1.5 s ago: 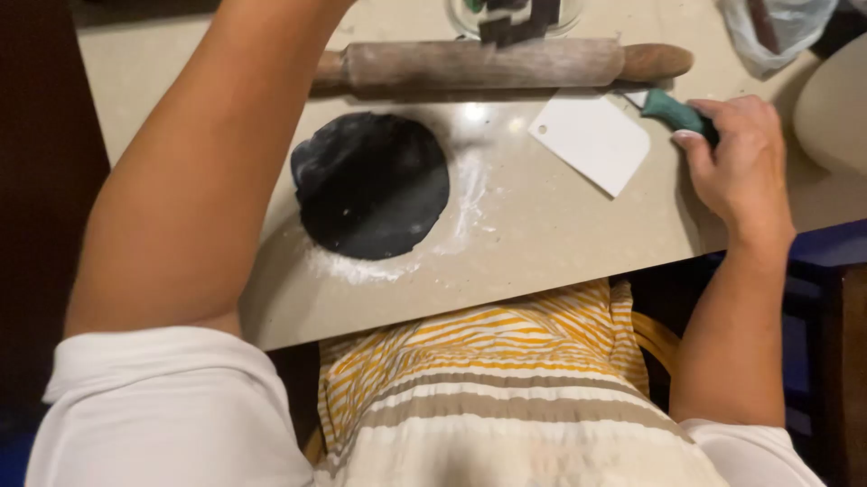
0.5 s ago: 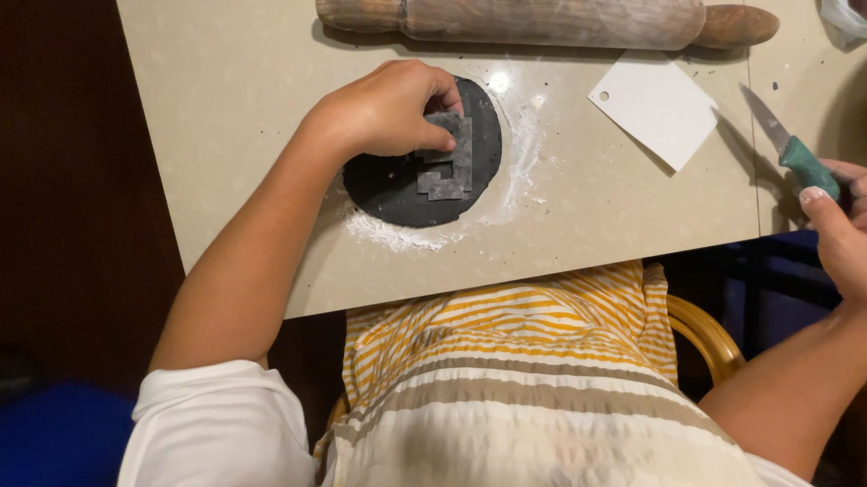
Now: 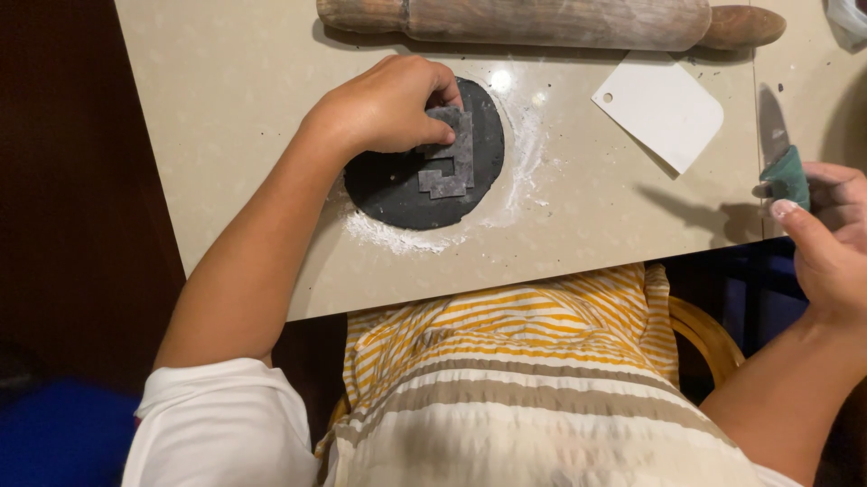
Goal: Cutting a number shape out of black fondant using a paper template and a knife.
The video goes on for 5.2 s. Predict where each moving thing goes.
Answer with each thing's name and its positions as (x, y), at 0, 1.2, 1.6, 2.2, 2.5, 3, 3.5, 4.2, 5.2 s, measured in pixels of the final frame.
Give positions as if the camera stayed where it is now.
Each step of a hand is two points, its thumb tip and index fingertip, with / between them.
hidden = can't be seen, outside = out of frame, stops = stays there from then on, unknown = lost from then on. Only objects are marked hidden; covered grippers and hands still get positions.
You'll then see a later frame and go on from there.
green-handled knife: (783, 168) (752, 166) (780, 160) (661, 140) (647, 141) (542, 47) outside (604, 115) (485, 69)
gray number 9 template: (450, 153) (460, 145) (461, 147) (469, 154) (469, 154) (453, 134) stops
wooden rolling pin: (555, 19) (555, 19) (555, 19) (555, 19) (555, 19) (555, 19) outside outside outside
left hand: (447, 140)/(448, 107) (456, 131)/(456, 91) (444, 125)/(443, 103) (475, 194)/(476, 116) (477, 194)/(476, 124) (521, 251)/(486, 138) (521, 257)/(481, 142) (359, 217)/(328, 168) (407, 131)/(399, 86)
right hand: (781, 205)/(802, 168) (755, 205)/(768, 171) (769, 191)/(772, 166) (665, 164)/(686, 141) (651, 167)/(673, 141) (568, 74)/(566, 44) (530, 35)/(520, 14) (584, 140)/(580, 119) (489, 105)/(484, 93)

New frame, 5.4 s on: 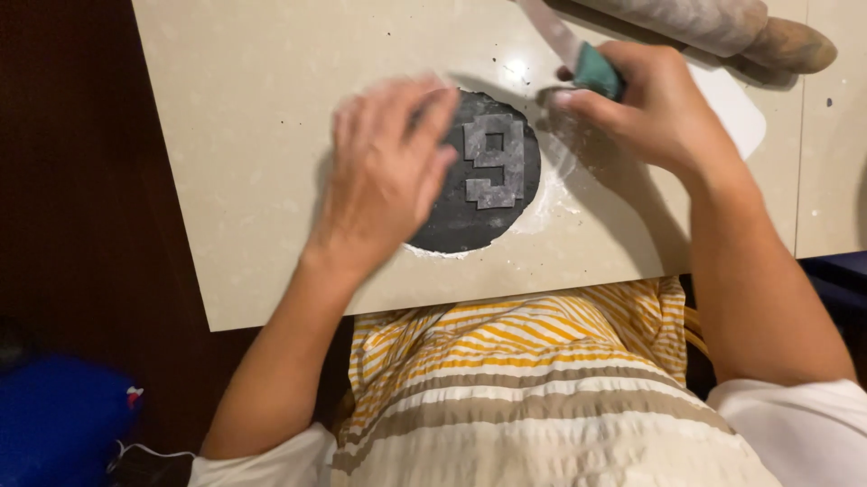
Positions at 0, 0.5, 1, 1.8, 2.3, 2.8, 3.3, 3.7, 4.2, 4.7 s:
green-handled knife: (587, 64) (570, 106) (548, 105) (563, 35) (576, 51) (576, 51) (573, 45) (550, 101) stops
white plastic scraper: (725, 111) (725, 111) (725, 111) (725, 111) (710, 125) (739, 144) (748, 80) stops
left hand: (446, 156)/(442, 85) (537, 254)/(513, 153) (538, 255)/(514, 153) (539, 252)/(513, 155) (521, 226)/(502, 154) (481, 186)/(488, 145) (551, 250)/(520, 151) stops
right hand: (568, 103)/(575, 83) (586, 121)/(597, 95) (564, 115)/(586, 98) (591, 64)/(594, 23) (697, 183)/(768, 112) (772, 161)/(808, 138) (600, 72)/(601, 31) (586, 116)/(574, 83) stops

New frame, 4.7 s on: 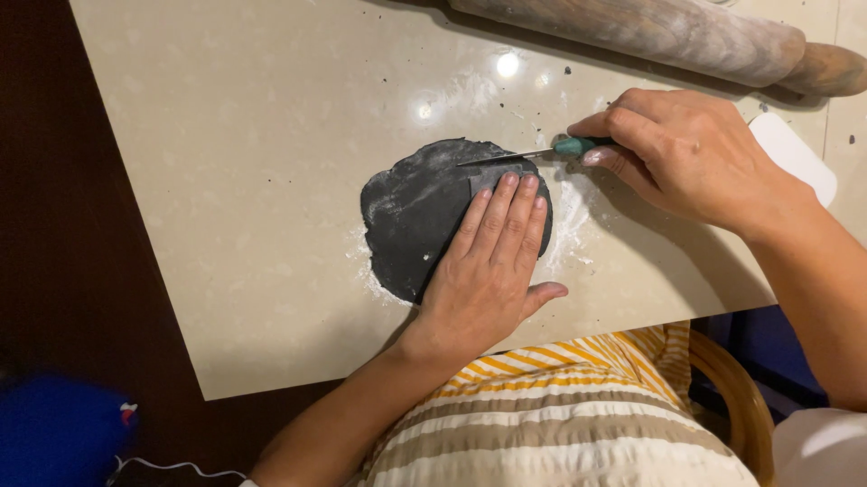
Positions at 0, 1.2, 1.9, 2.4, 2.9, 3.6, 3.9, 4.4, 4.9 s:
green-handled knife: (561, 147) (562, 149) (563, 149) (562, 150) (562, 152) (569, 143) (616, 145) (567, 148) (596, 145)
left hand: (562, 295)/(536, 197) (561, 297)/(537, 197) (563, 297)/(538, 197) (563, 297)/(537, 198) (563, 298)/(538, 198) (563, 299)/(537, 200) (539, 272)/(508, 187) (449, 178)/(465, 150) (448, 180)/(465, 151)
right hand: (594, 163)/(585, 131) (597, 164)/(588, 132) (594, 165)/(588, 134) (594, 169)/(586, 137) (594, 171)/(584, 137) (611, 157)/(602, 126) (647, 156)/(650, 119) (606, 160)/(596, 133) (627, 159)/(623, 128)

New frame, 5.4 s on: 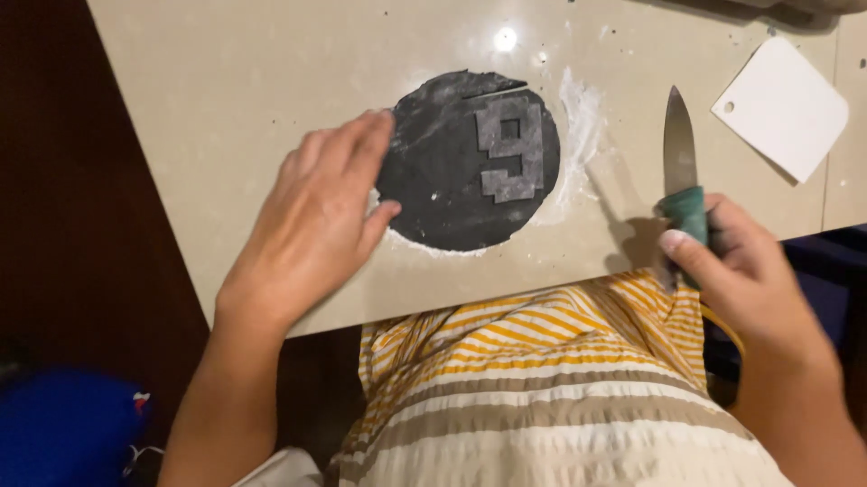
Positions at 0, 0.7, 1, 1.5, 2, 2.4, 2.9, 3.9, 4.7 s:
green-handled knife: (683, 198) (669, 180) (672, 171) (666, 158) (591, 172) (572, 179) (580, 169) (569, 168) (552, 215)
gray number 9 template: (511, 149) (511, 149) (511, 149) (492, 135) (489, 155) (489, 155) (489, 155) (495, 158) (506, 157)
black fondant sheet: (465, 161) (447, 145) (440, 146) (482, 169) (486, 195) (493, 202) stops
left hand: (392, 202)/(379, 110) (392, 141)/(364, 96) (386, 161)/(357, 62) (472, 238)/(463, 190) (458, 194)/(440, 144) (470, 195)/(444, 146) (452, 198)/(414, 140) (466, 193)/(449, 134) (449, 277)/(449, 222)
right hand: (677, 237)/(674, 212) (660, 219)/(645, 196) (658, 208)/(646, 185) (653, 201)/(648, 179) (556, 215)/(583, 177) (535, 212)/(561, 159) (548, 206)/(571, 156) (540, 201)/(559, 152) (581, 248)/(571, 205)

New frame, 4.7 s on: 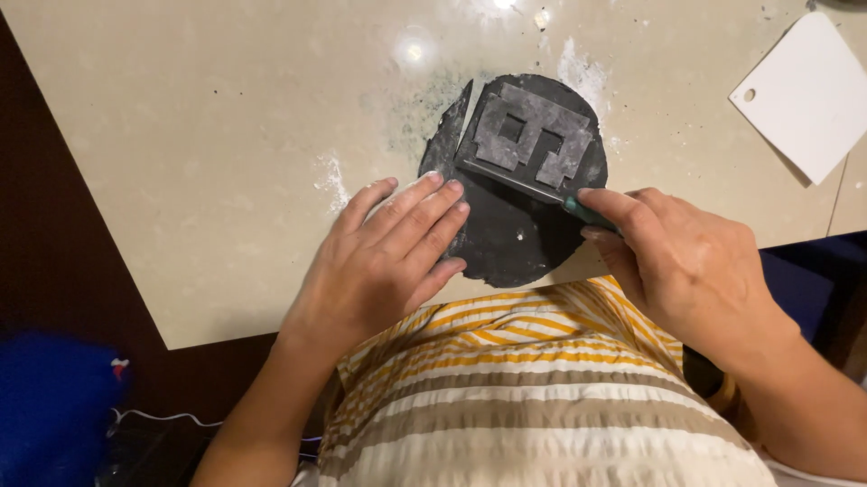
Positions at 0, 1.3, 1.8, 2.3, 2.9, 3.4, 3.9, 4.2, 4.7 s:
green-handled knife: (570, 204) (555, 184) (546, 183) (550, 190) (561, 199) (579, 206) (591, 213) stops
left hand: (458, 265)/(461, 208) (500, 283)/(509, 227) (501, 281)/(517, 231) (499, 287)/(523, 241) (495, 294)/(521, 245) (496, 297)/(520, 248) (500, 295)/(519, 249) (497, 294)/(519, 249) (519, 291)/(546, 249)
right hand: (599, 240)/(593, 195) (598, 238)/(573, 190) (602, 259)/(557, 192) (593, 250)/(559, 193) (596, 252)/(574, 202) (617, 249)/(589, 208) (620, 252)/(601, 214) (624, 251)/(607, 217) (617, 250)/(607, 215)

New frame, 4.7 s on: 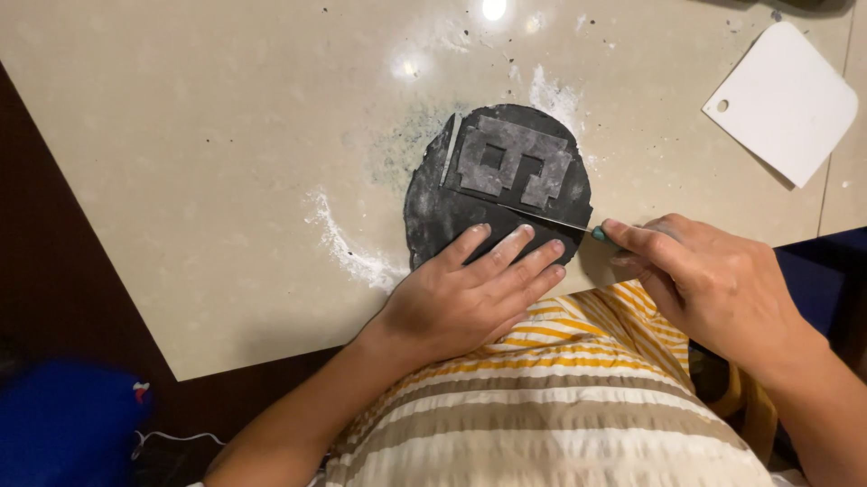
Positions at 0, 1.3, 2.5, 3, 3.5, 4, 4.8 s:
green-handled knife: (597, 233) (756, 246) (741, 145) stops
gray number 9 template: (513, 161) (513, 161) (513, 161) (513, 161) (523, 158) (470, 149) (479, 177)
black fondant sheet: (497, 198) (497, 198) (497, 198) (497, 198) (530, 179) (468, 172) (479, 177)
black fondant offcut: hidden hidden (469, 264) (323, 106) (210, 78) stops
left hand: (526, 309)/(553, 267) (517, 301)/(547, 264) (461, 223)/(406, 156) (305, 55)/(264, 21) (471, 116)/(530, 58) (437, 222)/(432, 102) (464, 240)/(507, 136)
right hand: (626, 265)/(613, 231) (760, 268)/(759, 238) (634, 215)/(645, 183) (636, 214)/(652, 180) (564, 213)/(605, 142) (558, 129)/(531, 51) (574, 188)/(586, 137)

